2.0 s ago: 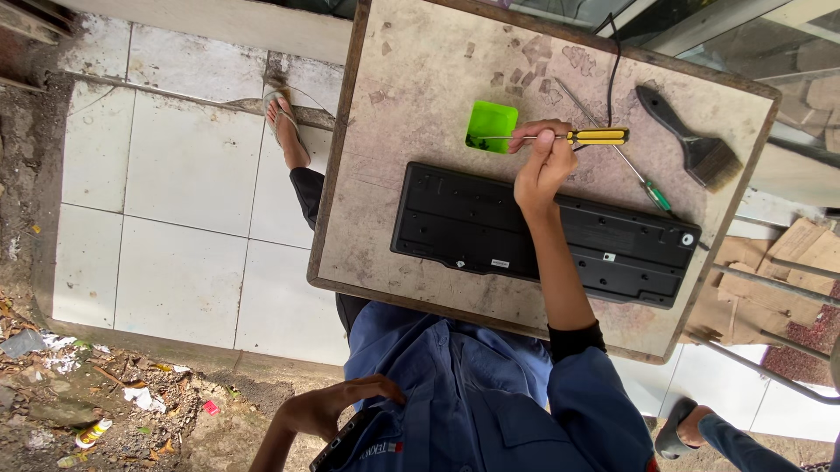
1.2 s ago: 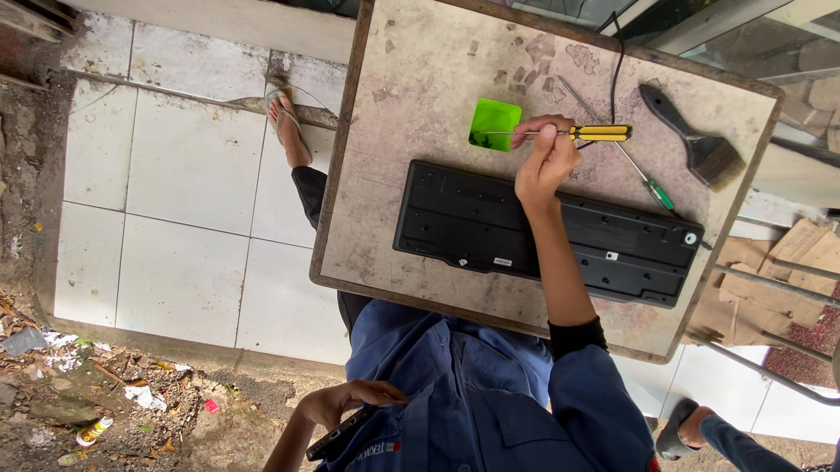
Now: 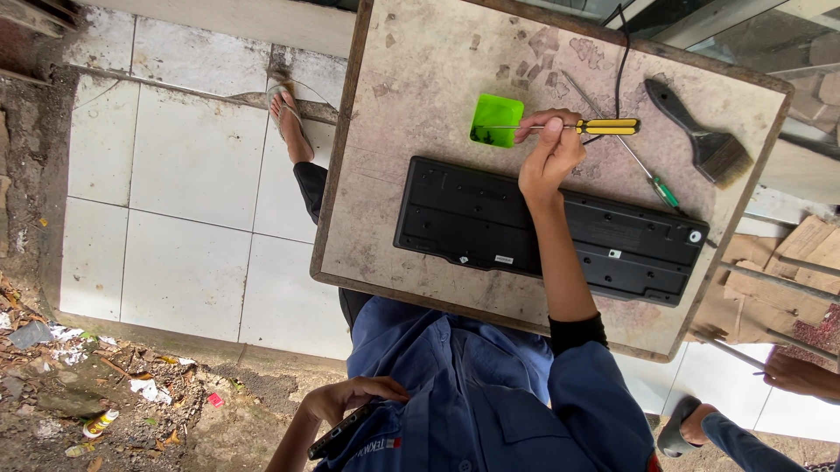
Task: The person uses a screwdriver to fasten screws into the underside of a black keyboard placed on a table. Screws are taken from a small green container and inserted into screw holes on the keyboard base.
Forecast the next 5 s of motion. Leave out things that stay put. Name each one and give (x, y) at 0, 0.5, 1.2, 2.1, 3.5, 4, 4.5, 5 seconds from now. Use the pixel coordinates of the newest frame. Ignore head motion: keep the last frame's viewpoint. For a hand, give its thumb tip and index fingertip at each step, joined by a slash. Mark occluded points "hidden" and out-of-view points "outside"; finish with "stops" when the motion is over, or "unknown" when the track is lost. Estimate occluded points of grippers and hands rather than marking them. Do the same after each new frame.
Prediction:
yellow-handled screwdriver: (581, 126) (593, 131) (612, 270) (616, 299) (516, 345) (534, 301) (536, 233) (534, 241)
small black screw: hidden hidden (462, 238) (461, 255) (493, 244) hidden hidden hidden
left hand: (341, 435)/(401, 400) (336, 436)/(404, 402) (465, 237)/(465, 222) (456, 255)/(464, 253) (485, 237)/(494, 225) (487, 230)/(491, 221) (493, 231)/(498, 229) (488, 228)/(504, 228)
right hand: (556, 123)/(540, 131) (570, 127)/(547, 126) (589, 266)/(556, 256) (595, 298)/(561, 285) (498, 320)/(492, 300) (518, 282)/(502, 271) (483, 220)/(507, 226) (544, 277)/(506, 272)

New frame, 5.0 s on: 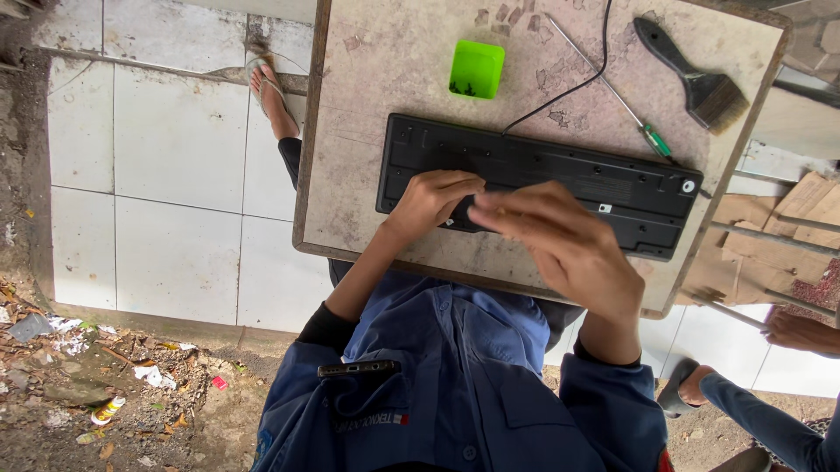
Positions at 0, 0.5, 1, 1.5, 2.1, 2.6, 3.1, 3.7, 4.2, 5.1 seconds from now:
yellow-handled screwdriver: (512, 190) (507, 197) (499, 206) (630, 220) (666, 266) (638, 259) (647, 265) (661, 227) (613, 134) (673, 191)
small green container: (476, 71) (476, 71) (476, 71) (476, 71) (514, 164) (516, 174) (514, 175) (504, 117) (487, 87) (485, 86)
left hand: (468, 184)/(485, 184) (492, 198)/(493, 188) (487, 194)/(488, 196) (449, 81)/(452, 53) (483, 186)/(519, 136) (493, 184)/(527, 144) (483, 192)/(519, 146) (505, 149)/(499, 86) (487, 98)/(481, 63) (484, 112)/(496, 104)
right hand: (517, 219)/(476, 214) (484, 182)/(529, 216) (493, 203)/(479, 193) (675, 247)/(685, 226) (719, 311)/(712, 286) (686, 309)/(684, 277) (703, 304)/(700, 284) (708, 263)/(710, 244) (656, 164)/(654, 139) (719, 226)/(722, 201)

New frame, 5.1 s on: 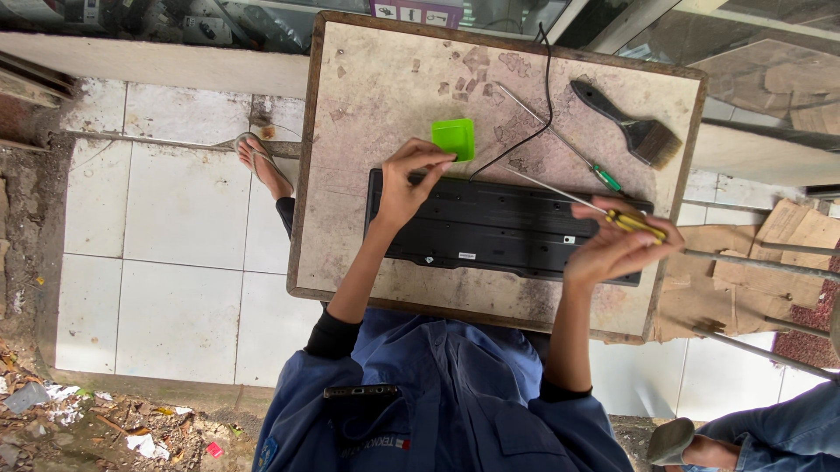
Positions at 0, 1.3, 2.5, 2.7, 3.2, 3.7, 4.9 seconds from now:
yellow-handled screwdriver: (610, 215) (664, 284) (385, 241) (393, 238) (386, 244) (377, 253) (393, 249)
small black screw: (454, 157) (538, 200) hidden hidden (358, 248) hidden (358, 244)
left hand: (449, 161)/(457, 154) (526, 201)/(534, 199) (395, 240)/(393, 228) (394, 242)/(388, 223) (369, 242)/(370, 236) (375, 248)/(373, 242) (369, 244)/(370, 232)
right hand: (652, 242)/(652, 221) (710, 318)/(703, 298) (381, 249)/(383, 229) (397, 240)/(396, 223) (397, 250)/(399, 230) (385, 257)/(380, 240) (407, 260)/(402, 240)

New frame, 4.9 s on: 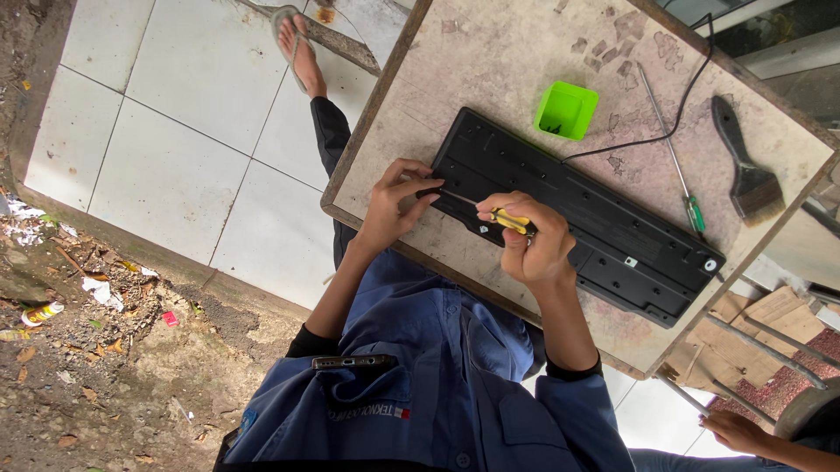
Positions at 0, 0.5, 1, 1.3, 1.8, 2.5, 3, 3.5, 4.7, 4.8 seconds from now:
yellow-handled screwdriver: (496, 215) (500, 216) (486, 216) (483, 219) (482, 218) (507, 224) (515, 226) (521, 232) (534, 246) (533, 241)
left hand: (436, 191)/(444, 179) (441, 189)/(444, 183) (440, 188)/(444, 184) (437, 193)/(439, 173) (429, 190)/(423, 169) (442, 199)/(448, 180) (441, 193)/(448, 188) (440, 190)/(448, 185) (425, 183)/(431, 159) (420, 182)/(420, 165)
right hand: (511, 234)/(507, 208) (519, 233)/(516, 210) (505, 229)/(489, 203) (509, 232)/(485, 205) (508, 230)/(485, 203) (541, 246)/(524, 213) (552, 252)/(538, 215) (559, 261)/(545, 225) (562, 265)/(544, 237) (563, 262)/(546, 232)

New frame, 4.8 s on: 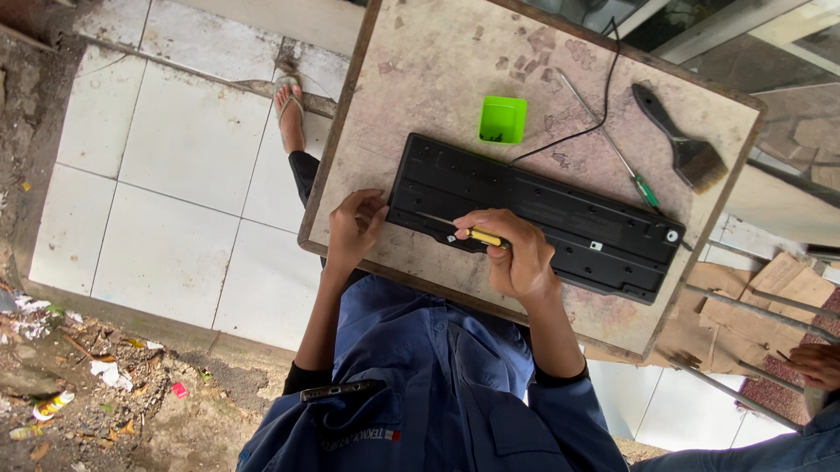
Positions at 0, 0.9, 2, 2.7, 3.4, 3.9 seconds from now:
yellow-handled screwdriver: (470, 232) (419, 221) (392, 225) (407, 232) (418, 226) (380, 236)
left hand: (382, 206)/(380, 191) (394, 215)/(389, 207) (395, 217)/(402, 214) (405, 225)/(403, 225) (409, 223)/(405, 222) (396, 223)/(401, 217)
right hand: (499, 246)/(480, 222) (439, 228)/(421, 203) (374, 226)/(405, 227) (382, 222)/(408, 230) (389, 218)/(423, 223) (377, 238)/(363, 230)

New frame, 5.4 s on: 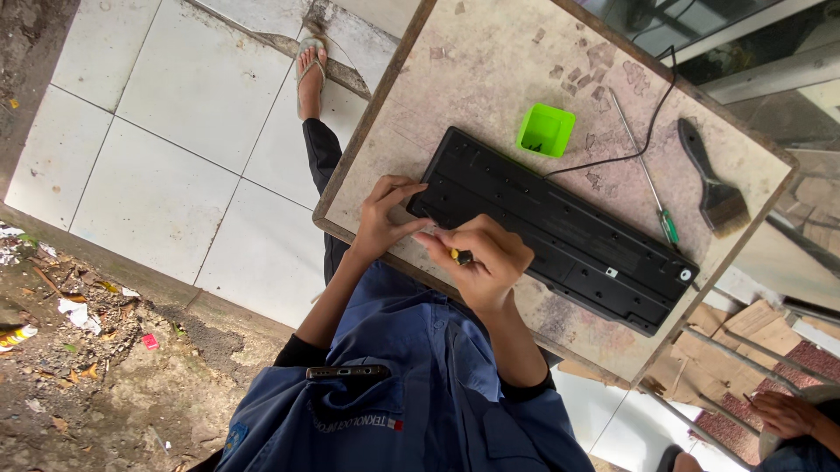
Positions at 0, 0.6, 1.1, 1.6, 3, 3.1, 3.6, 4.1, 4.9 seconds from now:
yellow-handled screwdriver: (455, 253) (426, 274) (577, 275) (596, 226) (638, 226) (637, 225) (650, 350) (622, 421) (524, 384)
small black screw: hidden hidden hidden hidden hidden hidden hidden (542, 234) (513, 253)
left hand: (434, 216)/(426, 182) (436, 213)/(427, 182) (439, 199)/(429, 174) (526, 151)/(553, 102) (552, 144)/(557, 129) (549, 138)/(553, 135) (526, 163)/(547, 155) (533, 230)/(554, 226) (509, 248)/(526, 247)
right hand: (420, 238)/(440, 244) (395, 260)/(414, 269) (584, 220)/(527, 202) (601, 150)/(608, 145) (596, 168)/(575, 164) (595, 167)/(573, 163) (617, 284)/(597, 249) (588, 346)/(565, 302) (514, 318)/(510, 295)

